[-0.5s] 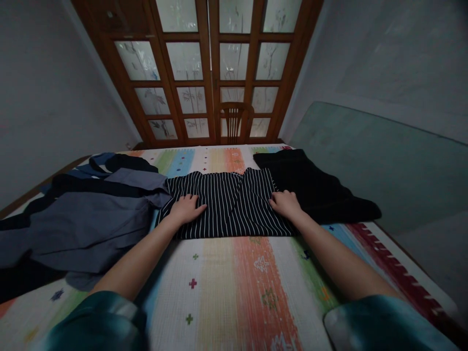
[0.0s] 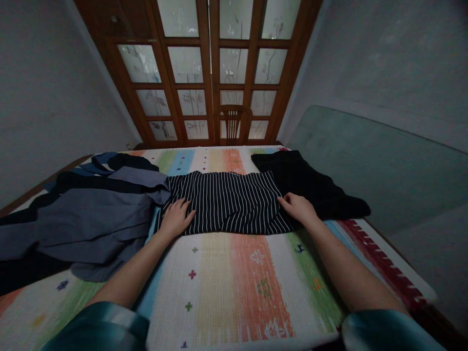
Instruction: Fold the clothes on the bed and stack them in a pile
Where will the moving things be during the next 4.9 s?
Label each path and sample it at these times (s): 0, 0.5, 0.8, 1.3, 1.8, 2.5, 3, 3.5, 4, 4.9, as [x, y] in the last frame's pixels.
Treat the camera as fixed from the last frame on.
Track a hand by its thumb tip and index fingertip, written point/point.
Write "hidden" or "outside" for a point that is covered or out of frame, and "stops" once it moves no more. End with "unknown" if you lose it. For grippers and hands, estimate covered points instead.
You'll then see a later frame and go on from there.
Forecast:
left hand: [194, 212]/[190, 202] [174, 215]/[162, 209] [164, 218]/[160, 212] [165, 219]/[162, 213] [165, 218]/[164, 216] [204, 198]/[202, 189] [195, 187]/[189, 180] [205, 190]/[199, 180] [203, 198]/[194, 191] [208, 200]/[200, 187]
right hand: [279, 198]/[284, 203] [275, 213]/[276, 213] [284, 210]/[289, 217] [285, 220]/[287, 218] [287, 213]/[285, 216] [253, 192]/[251, 186] [247, 187]/[250, 180] [249, 188]/[252, 180] [243, 196]/[249, 188] [249, 212]/[249, 213]

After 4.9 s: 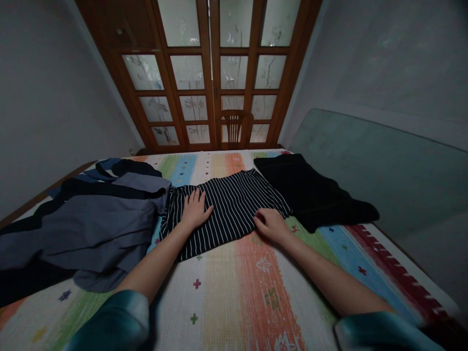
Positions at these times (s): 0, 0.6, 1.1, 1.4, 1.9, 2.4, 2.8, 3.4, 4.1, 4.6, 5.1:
black and white striped shirt: [225, 210] [226, 208] [226, 208] [225, 208] [223, 210] [228, 203] [234, 150] [229, 199] [227, 200] stops
left hand: [212, 205]/[204, 192] [224, 188]/[216, 181] [220, 188]/[214, 183] [220, 188]/[215, 185] [214, 182]/[215, 183] [213, 166]/[211, 165] [202, 135]/[202, 134] [217, 202]/[213, 194] [222, 186]/[215, 178] [204, 195]/[197, 188] [199, 195]/[192, 189]
right hand: [254, 218]/[253, 219] [233, 238]/[230, 225] [235, 237]/[230, 225] [231, 237]/[228, 230] [255, 211]/[247, 213] [262, 176]/[258, 168] [271, 153]/[265, 145] [246, 194]/[243, 191] [232, 190]/[239, 182] [242, 188]/[246, 181] [246, 182]/[253, 178]

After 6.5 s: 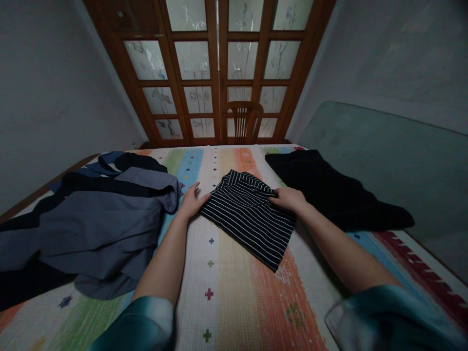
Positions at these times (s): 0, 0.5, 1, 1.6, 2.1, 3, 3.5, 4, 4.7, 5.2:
black and white striped shirt: [249, 216] [247, 215] [269, 206] [321, 170] [320, 175] [320, 183] [329, 183] stops
left hand: [209, 195]/[200, 183] [208, 193]/[203, 187] [207, 191]/[204, 189] [205, 190]/[205, 192] [205, 191]/[205, 192] [205, 191]/[205, 192] [205, 191]/[205, 192] [210, 197]/[208, 194] stops
right hand: [267, 197]/[273, 197] [245, 190]/[250, 184] [271, 175]/[274, 172] [327, 140]/[338, 141] unknown

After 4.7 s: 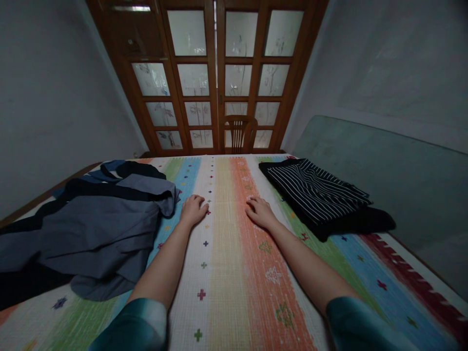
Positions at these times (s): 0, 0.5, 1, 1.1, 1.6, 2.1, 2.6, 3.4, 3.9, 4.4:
grey-blue garment: [95, 232] [95, 232] [95, 232] [95, 232] [95, 232] [95, 232] [95, 232] [91, 228] [92, 228] [127, 232]
left hand: [207, 205]/[204, 201] [206, 205]/[204, 201] [207, 207]/[206, 202] [207, 207]/[205, 202] [206, 207]/[206, 203] [206, 207]/[205, 202] [206, 206]/[205, 203] [179, 206]/[173, 191] [176, 181]/[178, 182] [239, 212]/[235, 198]

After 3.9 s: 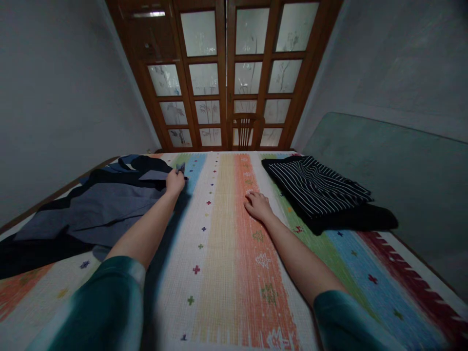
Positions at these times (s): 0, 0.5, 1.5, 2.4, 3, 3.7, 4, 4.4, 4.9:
grey-blue garment: [110, 210] [137, 213] [154, 189] [223, 201] [228, 196] [228, 193] [229, 192] [229, 194] [229, 199]
left hand: [180, 172]/[183, 174] [235, 203]/[234, 190] [142, 160]/[145, 158] [220, 203]/[212, 189] [228, 192]/[222, 192] [185, 181]/[192, 177] [209, 188]/[206, 183] [197, 184]/[197, 182] [200, 182]/[198, 177]

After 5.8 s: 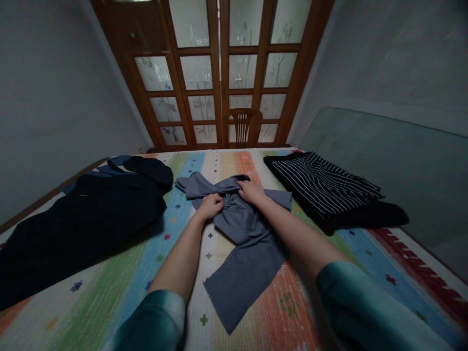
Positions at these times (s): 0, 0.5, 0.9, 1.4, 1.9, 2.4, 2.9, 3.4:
grey-blue garment: [241, 220] [245, 205] [245, 207] stops
left hand: [221, 204]/[223, 209] [193, 192]/[193, 190] [210, 196]/[210, 196] [216, 200]/[215, 192] [212, 197]/[213, 194] [220, 200]/[220, 204] [226, 203]/[228, 202] [227, 196]/[226, 197]
right hand: [238, 189]/[237, 182] [279, 163]/[277, 160] [241, 201]/[242, 197] [242, 206]/[241, 199] [242, 206]/[242, 199] [234, 217]/[232, 202] [235, 207]/[235, 207] [254, 187]/[252, 196]

